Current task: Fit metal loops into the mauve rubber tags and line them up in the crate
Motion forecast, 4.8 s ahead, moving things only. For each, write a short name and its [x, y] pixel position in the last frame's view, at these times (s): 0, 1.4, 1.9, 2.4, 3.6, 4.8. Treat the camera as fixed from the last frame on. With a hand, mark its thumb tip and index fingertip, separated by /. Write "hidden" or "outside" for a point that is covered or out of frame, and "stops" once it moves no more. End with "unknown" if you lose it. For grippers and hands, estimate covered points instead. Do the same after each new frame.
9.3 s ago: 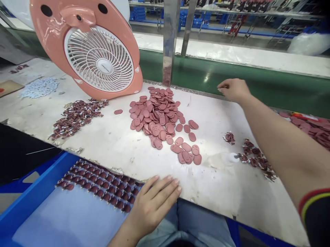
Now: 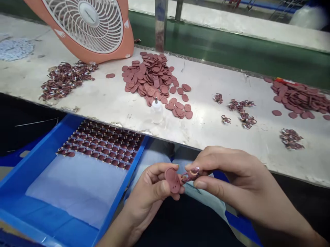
mauve oval rubber tag: [172, 180] [169, 176] [169, 177] [169, 177] [173, 194] [149, 134]
small maroon and silver loop piece: [191, 174] [175, 178] [176, 186] hidden [180, 212] [141, 145]
left hand: [170, 183]/[176, 169] [169, 174]/[179, 175] [172, 182]/[180, 175] [175, 192]/[179, 176] [176, 187]/[182, 177] [150, 153]/[150, 153]
right hand: [194, 183]/[187, 176] [185, 183]/[180, 189] [189, 193]/[186, 199] unknown

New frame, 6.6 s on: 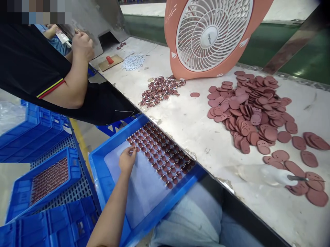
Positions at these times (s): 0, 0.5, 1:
mauve oval rubber tag: [131, 150] [130, 150] [148, 150]
small maroon and silver loop piece: [133, 148] [131, 147] [146, 147]
left hand: [136, 149]/[133, 147] [135, 147]/[132, 145] [183, 150]/[182, 141]

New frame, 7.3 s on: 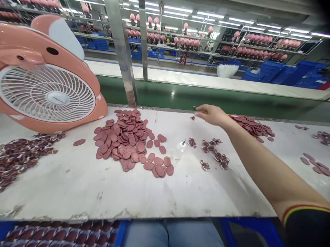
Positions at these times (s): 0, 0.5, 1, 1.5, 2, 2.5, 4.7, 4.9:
small maroon and silver loop piece: [195, 108] [206, 109] [215, 190] hidden hidden outside hidden outside
right hand: [195, 114]/[196, 112] [199, 102]/[201, 102] [219, 195]/[212, 182] outside outside outside outside outside

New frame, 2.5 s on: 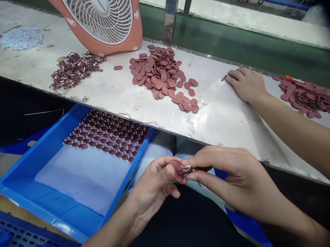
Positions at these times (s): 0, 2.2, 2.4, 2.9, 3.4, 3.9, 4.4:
mauve oval rubber tag: [177, 169] [181, 174] [178, 164] [180, 165] [180, 167] [176, 167] [169, 168]
small maroon and silver loop piece: [186, 169] [192, 194] [184, 169] [187, 167] [186, 170] [181, 169] [168, 160]
left hand: [175, 165]/[180, 170] [183, 177]/[184, 171] [177, 162]/[181, 168] [179, 157]/[184, 163] [178, 159]/[183, 164] [172, 161]/[178, 164] [158, 154]/[170, 161]
right hand: [191, 175]/[179, 171] [196, 191]/[184, 189] [192, 177]/[183, 176] [194, 169]/[184, 172] [191, 173]/[185, 175] [187, 174]/[181, 175] [179, 165]/[173, 158]

